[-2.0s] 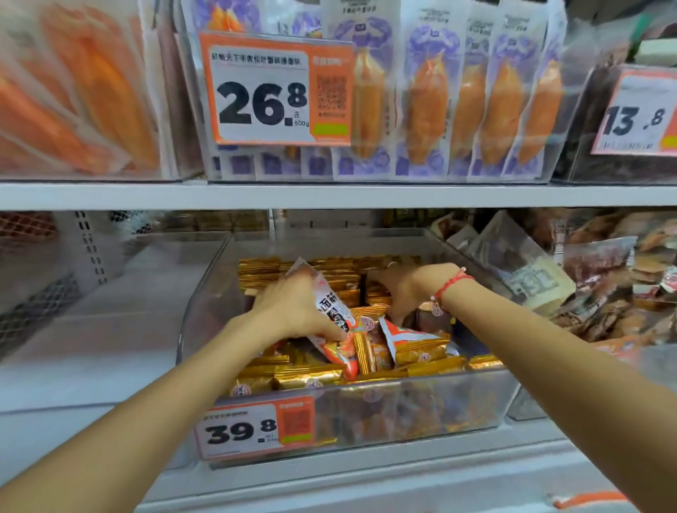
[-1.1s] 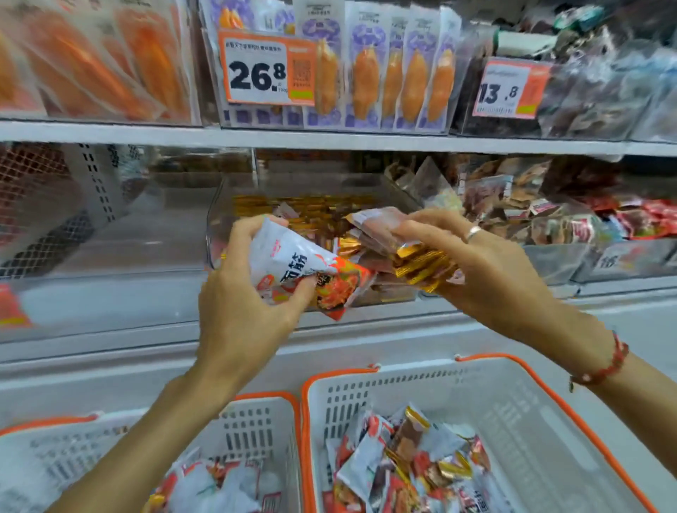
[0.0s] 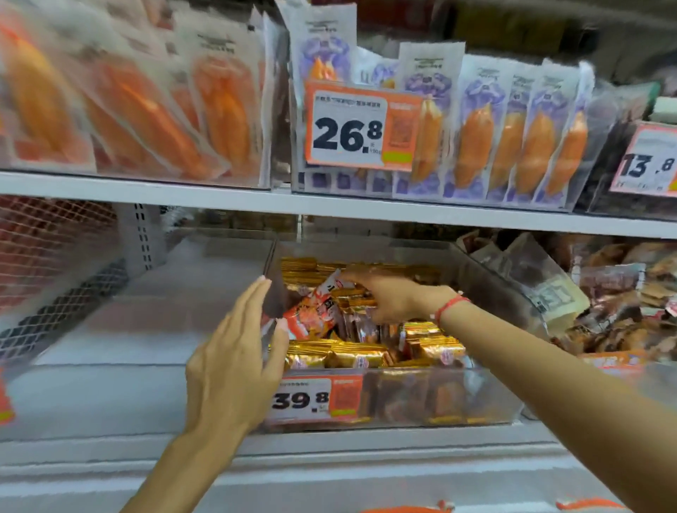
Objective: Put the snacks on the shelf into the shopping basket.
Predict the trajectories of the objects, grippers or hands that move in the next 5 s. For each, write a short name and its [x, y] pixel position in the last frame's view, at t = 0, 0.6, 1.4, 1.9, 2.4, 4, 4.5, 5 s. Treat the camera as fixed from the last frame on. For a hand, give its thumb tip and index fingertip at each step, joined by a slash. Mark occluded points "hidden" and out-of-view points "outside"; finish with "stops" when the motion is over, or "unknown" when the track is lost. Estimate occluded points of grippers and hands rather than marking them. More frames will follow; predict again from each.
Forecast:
bunch of white and gold snack packets: [320, 308] [336, 325] outside hidden hidden hidden hidden hidden
bunch of brown and gold snack packets: [317, 356] [317, 356] [317, 356] [359, 352] [354, 346] hidden hidden hidden
bunch of brown and gold snack packets: [436, 349] [436, 349] [436, 349] [436, 349] [416, 346] hidden hidden hidden
stack of brown and gold snack packets: [299, 275] [299, 275] [299, 275] [299, 275] [299, 275] [299, 275] [300, 283] [299, 301]
left hand: [285, 321]/[269, 281] [280, 321]/[268, 288] [333, 417]/[327, 360] [388, 361]/[388, 339] [356, 356]/[359, 335] [289, 360]/[262, 309] [280, 338]/[271, 292] [279, 342]/[269, 296]
right hand: [369, 320]/[341, 279] [372, 352]/[349, 318] outside [449, 337]/[427, 315] [430, 365]/[397, 340] [424, 361]/[405, 353] [301, 313]/[297, 256] [299, 329]/[293, 282]

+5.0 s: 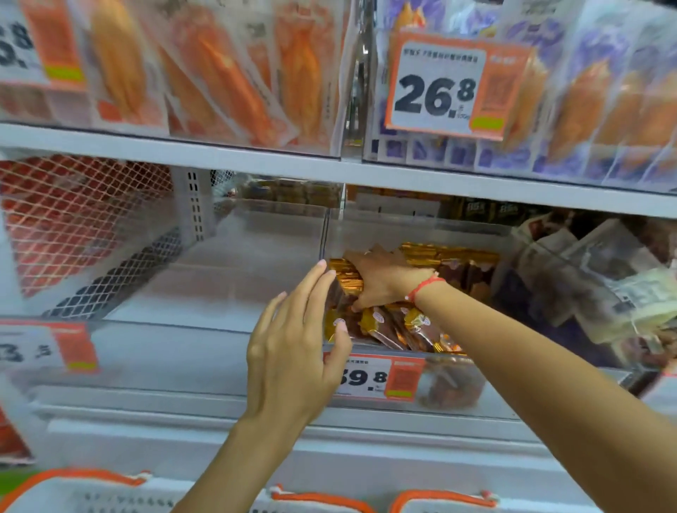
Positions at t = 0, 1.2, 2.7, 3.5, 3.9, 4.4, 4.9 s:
stack of brown and gold snack packets: [421, 257] [410, 271] [532, 333] hidden hidden hidden hidden
bunch of brown and gold snack packets: [474, 270] [457, 276] [654, 387] hidden hidden hidden hidden
bunch of brown and gold snack packets: hidden hidden hidden hidden [377, 325] [375, 295] [586, 312]
left hand: [339, 319]/[328, 271] [426, 280]/[409, 247] [572, 402]/[616, 306] [377, 347]/[365, 292] [344, 324]/[331, 279] [346, 329]/[337, 293] [359, 328]/[336, 302]
right hand: [348, 308]/[342, 260] [481, 273]/[466, 270] outside [570, 404]/[536, 386] [372, 348]/[339, 309] [378, 315]/[363, 296] [583, 319]/[572, 280]

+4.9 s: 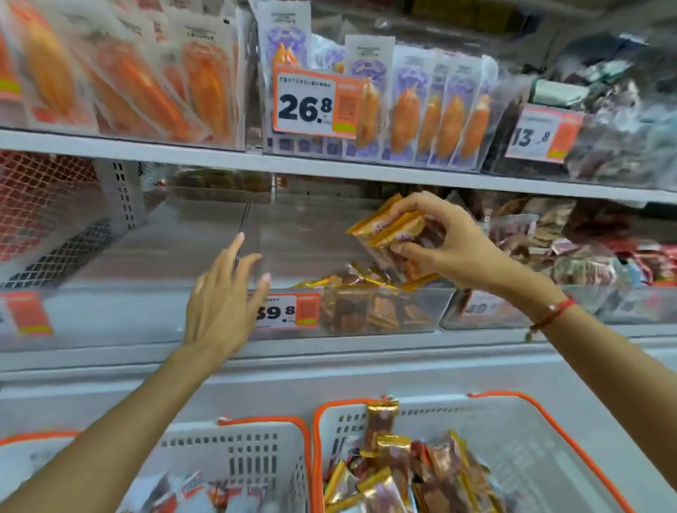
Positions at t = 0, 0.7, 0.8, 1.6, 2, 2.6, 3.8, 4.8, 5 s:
bunch of brown and gold snack packets: [354, 283] [354, 283] [354, 283] [345, 260] [402, 223] outside hidden hidden hidden
small bunch of brown and gold snack packets: hidden hidden hidden [300, 276] [300, 276] hidden [334, 296] [434, 498] hidden
left hand: [270, 275]/[256, 261] [331, 258]/[331, 248] [342, 268]/[336, 252] [333, 270]/[331, 262] [379, 221]/[386, 192] [339, 357]/[344, 313] [243, 276]/[244, 241] [336, 268]/[343, 256] [373, 288]/[363, 277]
right hand: [393, 246]/[383, 223] [393, 264]/[378, 263] [404, 244]/[386, 233] [354, 289]/[351, 266] [403, 228]/[410, 201] [426, 388]/[411, 357] [341, 285]/[354, 277] [429, 439]/[400, 378] [410, 292]/[398, 282]

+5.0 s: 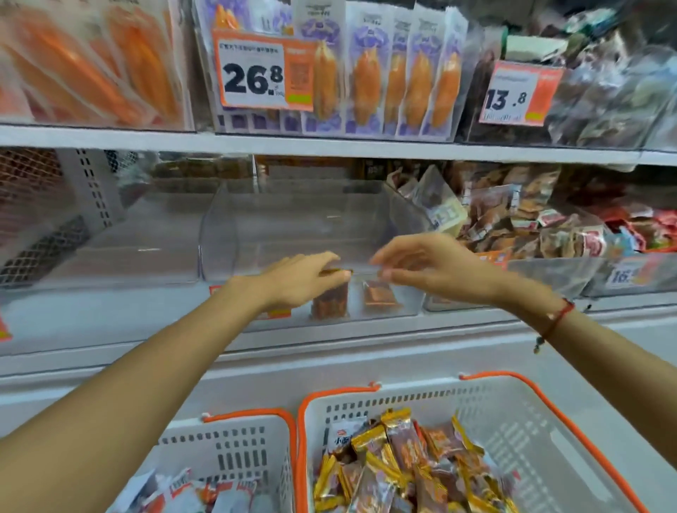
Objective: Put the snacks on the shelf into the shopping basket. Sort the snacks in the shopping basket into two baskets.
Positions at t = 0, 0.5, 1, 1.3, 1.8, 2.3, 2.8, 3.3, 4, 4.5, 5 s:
brown and gold snack packet: [331, 295] [291, 250] [269, 205] [314, 359] hidden hidden hidden hidden hidden hidden hidden
brown and gold snack packet: [380, 295] [386, 300] [342, 220] [426, 378] [340, 479] hidden hidden hidden hidden hidden hidden
white and orange snack packet: hidden hidden hidden hidden hidden [164, 509] outside [120, 489] [96, 455] [80, 493] outside
left hand: [348, 275]/[340, 264] [301, 241]/[302, 233] [261, 205]/[262, 180] [307, 356]/[307, 327] [201, 482]/[205, 446] outside outside/[94, 498] [98, 512]/[116, 493] [89, 480]/[98, 456] outside/[72, 488] outside/[123, 506]
right hand: [381, 277]/[369, 267] [394, 268]/[390, 268] [362, 224]/[359, 209] [439, 376]/[431, 352] [320, 444]/[305, 440] outside/[170, 487] outside/[174, 500] [119, 463]/[134, 471] outside outside [66, 470]/[102, 464]

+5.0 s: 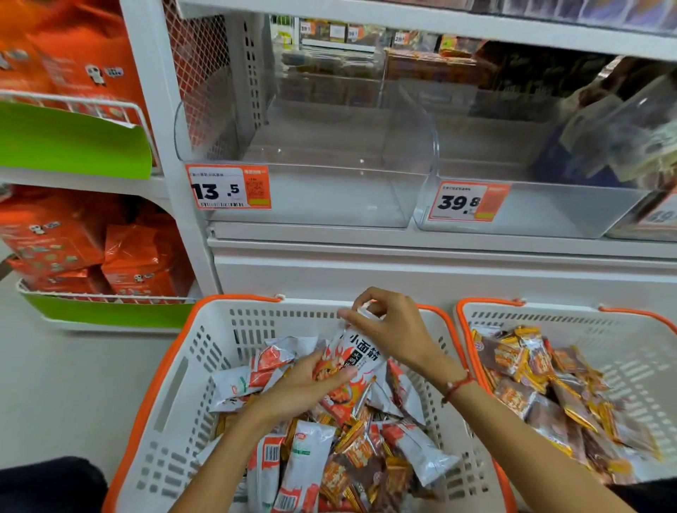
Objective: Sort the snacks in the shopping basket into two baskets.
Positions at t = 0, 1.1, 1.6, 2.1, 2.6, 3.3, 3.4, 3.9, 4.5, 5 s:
white and orange snack packet: [338, 354] [262, 326] [245, 360] [230, 363] [210, 371] stops
white and orange snack packet: [351, 368] [266, 338] [243, 371] [229, 379] [224, 392] [224, 392] [224, 392] [224, 392] hidden hidden
brown and gold snack packet: hidden hidden hidden hidden [259, 423] [290, 348] [316, 348] [531, 329] hidden hidden
bunch of brown and gold snack packets: hidden [333, 390] [290, 402] [312, 392] [320, 404] [371, 367] [378, 362] [527, 347] [521, 384] hidden
left hand: [358, 365]/[349, 349] [268, 331]/[266, 320] [251, 362]/[240, 355] [228, 389]/[213, 354] [265, 427]/[265, 388] [304, 328]/[300, 342] [310, 333]/[325, 343] [266, 397]/[250, 360] [294, 394]/[287, 370] [293, 394]/[289, 391]
right hand: [338, 311]/[352, 312] [372, 382]/[380, 363] [294, 419]/[309, 384] [312, 399]/[317, 376] [328, 440]/[322, 382] [370, 349]/[360, 360] [379, 343]/[364, 353] [509, 332]/[525, 331] [359, 434]/[349, 400] [362, 474]/[346, 400]

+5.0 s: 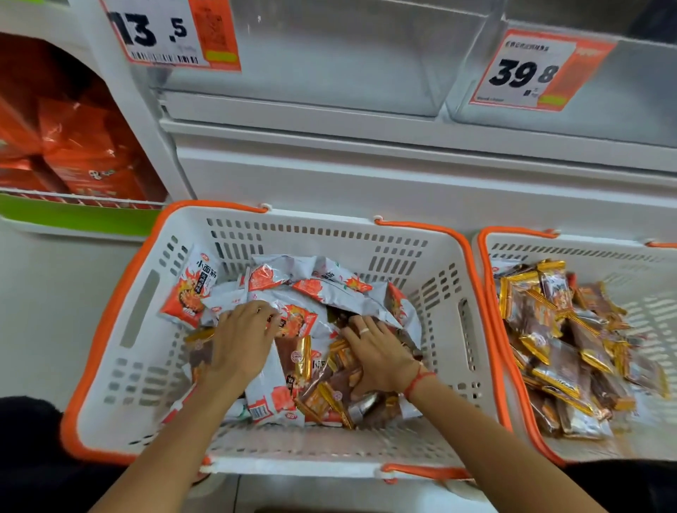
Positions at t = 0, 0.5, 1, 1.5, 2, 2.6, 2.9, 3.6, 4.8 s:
bunch of brown and gold snack packets: [338, 383] [344, 371] [564, 287] hidden hidden hidden hidden hidden hidden
brown and gold snack packet: [294, 358] [284, 358] [294, 345] [387, 275] [516, 287] hidden hidden hidden hidden
brown and gold snack packet: hidden [361, 403] [361, 403] [361, 403] [361, 403] [354, 405] [369, 398] [549, 286] hidden
white and orange snack packet: [344, 299] [344, 299] [344, 299] [344, 299] [344, 299] [344, 299] [344, 299] [344, 299] [365, 338]
left hand: [281, 315]/[278, 311] [288, 357]/[287, 339] [294, 339]/[294, 333] [365, 272]/[371, 263] [291, 349]/[293, 322] [302, 382]/[310, 341] [293, 366]/[301, 331] [296, 344]/[302, 308] [266, 363]/[278, 355]
right hand: [352, 393]/[340, 323] [339, 380]/[344, 351] [546, 299]/[563, 288] [378, 284]/[374, 261] [508, 298]/[503, 288] [364, 431]/[340, 384] [374, 406]/[375, 379] [539, 291]/[545, 274] [388, 338]/[369, 327]

